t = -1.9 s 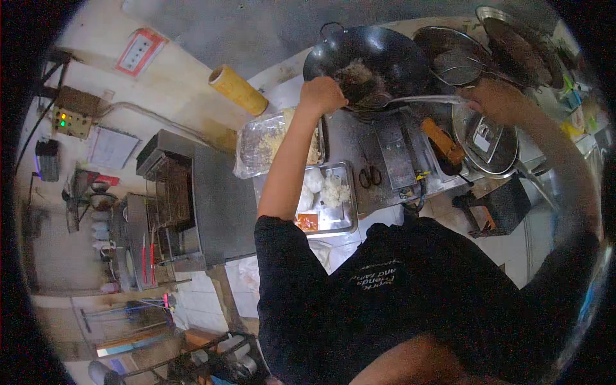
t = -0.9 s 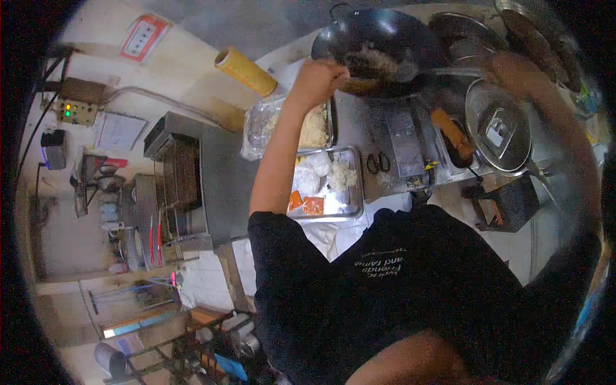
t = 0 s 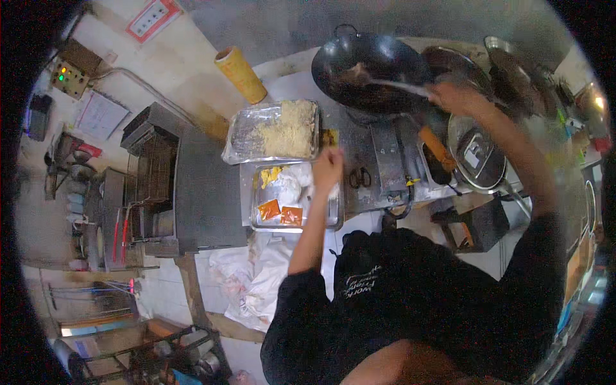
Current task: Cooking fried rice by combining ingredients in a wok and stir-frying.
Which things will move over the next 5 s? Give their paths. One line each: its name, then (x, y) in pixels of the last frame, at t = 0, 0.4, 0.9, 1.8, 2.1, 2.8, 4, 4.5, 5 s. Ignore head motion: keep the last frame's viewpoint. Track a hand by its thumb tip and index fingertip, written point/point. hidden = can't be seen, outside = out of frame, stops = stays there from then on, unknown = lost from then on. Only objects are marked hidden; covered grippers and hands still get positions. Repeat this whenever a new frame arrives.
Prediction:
long metal spatula: (400, 85) (411, 91) (418, 88) (404, 75) (412, 69) (432, 78) (444, 70) (432, 70) (435, 85)
left hand: (342, 154)/(342, 156) (399, 197)/(404, 203) (407, 197)/(414, 204) (392, 199)/(397, 201) (391, 200)/(397, 202) (391, 197)/(398, 198) (412, 177)/(416, 181) (439, 179)/(437, 175) (420, 211)/(417, 212)
right hand: (441, 100)/(439, 90) (443, 96)/(441, 86) (440, 80)/(437, 71) (451, 70)/(446, 66) (449, 76)/(449, 70) (463, 69)/(458, 66) (467, 62)/(467, 53) (478, 56)/(480, 53) (473, 60)/(474, 61)

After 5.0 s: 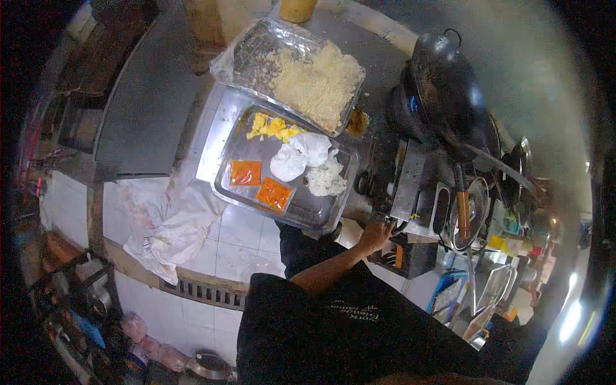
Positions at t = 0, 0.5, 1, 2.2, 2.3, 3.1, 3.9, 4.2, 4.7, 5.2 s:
black wok with wooden handle: (447, 94) (447, 94) (438, 94) (452, 102) (444, 96) (453, 102) (440, 92) (455, 98) (450, 96) (457, 103)
long metal spatula: (491, 160) (491, 148) (502, 156) (490, 144) (490, 144) (468, 134) (485, 156) (482, 118) (476, 147) (512, 176)
left hand: (392, 233)/(386, 230) (416, 232)/(408, 227) (449, 200)/(444, 201) (427, 196)/(428, 192) (424, 194)/(424, 189) (424, 185)/(424, 183) (429, 188)/(430, 187) (427, 187)/(427, 185) (427, 185)/(428, 183) (431, 188)/(431, 188)
right hand: (535, 182)/(531, 177) (515, 180)/(512, 171) (537, 177)/(534, 171) (505, 164)/(503, 159) (512, 163)/(509, 159) (488, 160)/(485, 153) (523, 183)/(522, 183) (496, 151)/(495, 146) (496, 168)/(495, 163) (530, 190)/(531, 186)

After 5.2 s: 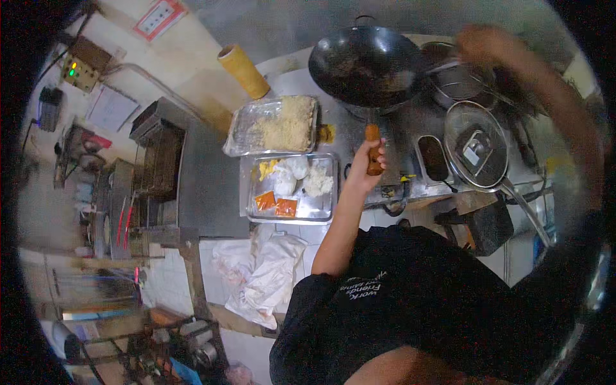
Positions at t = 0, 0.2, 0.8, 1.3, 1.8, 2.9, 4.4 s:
long metal spatula: (431, 70) (425, 78) (406, 79) (416, 64) (417, 59) (428, 70) (403, 73)
left hand: (374, 143)/(380, 143) (373, 143)/(379, 142) (374, 142)/(380, 142) (376, 143)/(383, 142) (373, 143)/(378, 143) (433, 124)/(439, 132) (433, 132)/(444, 141)
right hand: (460, 60)/(464, 57) (439, 69)/(445, 65) (430, 71)/(430, 69) (438, 76)/(438, 71) (454, 53)/(454, 50) (475, 38)/(472, 34) (437, 147)/(446, 127)

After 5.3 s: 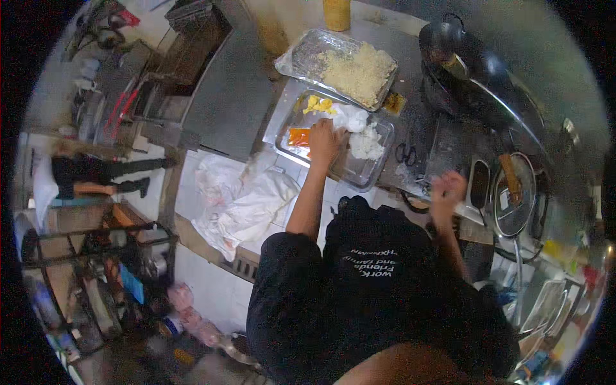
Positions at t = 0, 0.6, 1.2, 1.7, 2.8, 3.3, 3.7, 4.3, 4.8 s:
white plastic rice bag: (330, 125) (378, 87) (481, 72) (477, 69) (461, 35) (342, 124) (371, 125) (367, 131) (370, 119)
ball of white rice: hidden (381, 99) (474, 77) (472, 74) (473, 93) stops
left hand: (340, 130)/(331, 124) (372, 65)/(374, 78) (483, 49)/(467, 55) (470, 34)/(475, 47) (433, 38)/(431, 29) (343, 138)/(325, 118) (365, 131)/(362, 127) (371, 142)/(370, 131) (372, 134)/(373, 122)
right hand: (439, 181)/(448, 176) (385, 113)/(401, 89) (487, 90)/(489, 89) (486, 93)/(490, 90) (497, 82)/(502, 74) (407, 175)/(409, 167) (411, 181)/(414, 175) (435, 204)/(440, 193) (433, 208)/(437, 198)

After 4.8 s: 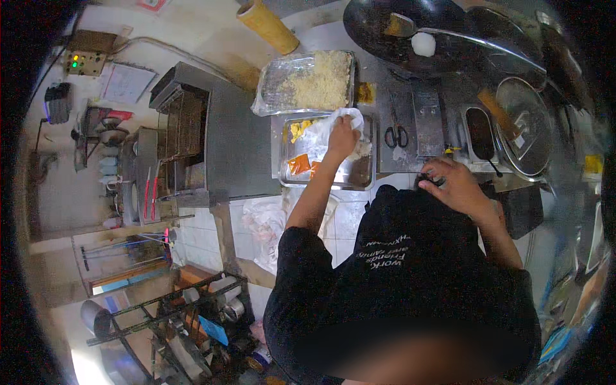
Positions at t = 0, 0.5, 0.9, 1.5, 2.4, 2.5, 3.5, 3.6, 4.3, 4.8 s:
long metal spatula: (468, 37) (468, 37) (468, 37) (472, 43) (472, 24) (460, 31) (465, 29) (462, 15) (490, 38) (446, 38)
white plastic rice bag: (347, 121) (349, 130) (312, 93) (382, 1) (311, 155) stops
ball of white rice: (424, 44) (424, 44) (424, 44) (424, 44) (361, 20) (355, 24) (407, 46) (408, 46) (441, 42) (416, 38)
loose clump of white rice: (360, 146) (374, 112) (385, 83) (405, 29) (369, 11) (362, 15) (389, 18) (390, 23) hidden hidden
left hand: (359, 133)/(354, 121) (361, 138)/(357, 130) (330, 95)/(323, 91) (370, 7)/(369, 9) (346, 165)/(342, 169) (367, 164)/(368, 168) (420, 163)/(423, 161) (420, 162)/(422, 160) (442, 154)/(445, 152) (432, 163)/(436, 159)
right hand: (424, 186)/(428, 173) (419, 193)/(424, 181) (439, 185)/(444, 174) (497, 57)/(494, 42) (523, 43)/(531, 41) (511, 55)/(521, 55) (509, 44)/(503, 37) (505, 37)/(500, 30) (509, 41)/(500, 32) (487, 51)/(482, 46)

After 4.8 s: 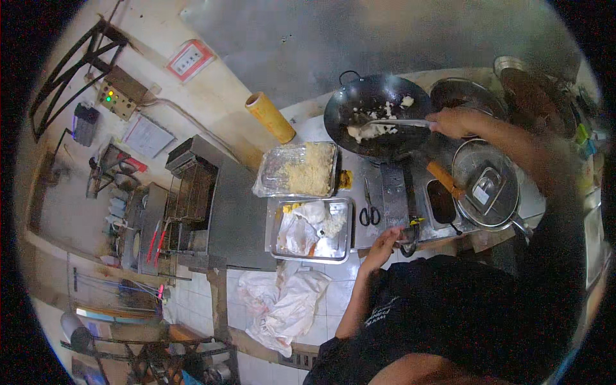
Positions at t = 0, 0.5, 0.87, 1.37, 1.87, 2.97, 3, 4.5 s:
long metal spatula: (402, 122) (417, 100) (406, 93) (403, 113) (419, 107) (440, 110) (444, 107) (437, 101)
ball of white rice: (375, 128) (375, 130) (367, 132) (359, 126) (388, 114) (374, 114) stops
left hand: (396, 233)/(402, 229) (387, 233)/(395, 229) (364, 245)/(372, 241) (377, 236)/(383, 232) (411, 199)/(419, 195) (425, 182)/(427, 189) (420, 185)/(421, 190) (399, 188)/(403, 191)
right hand: (436, 124)/(434, 120) (452, 96)/(451, 90) (438, 88)/(439, 83) (441, 104)/(447, 104) (432, 111)/(450, 120) (454, 106)/(466, 101) (461, 97)/(472, 92) (462, 107)/(477, 116)

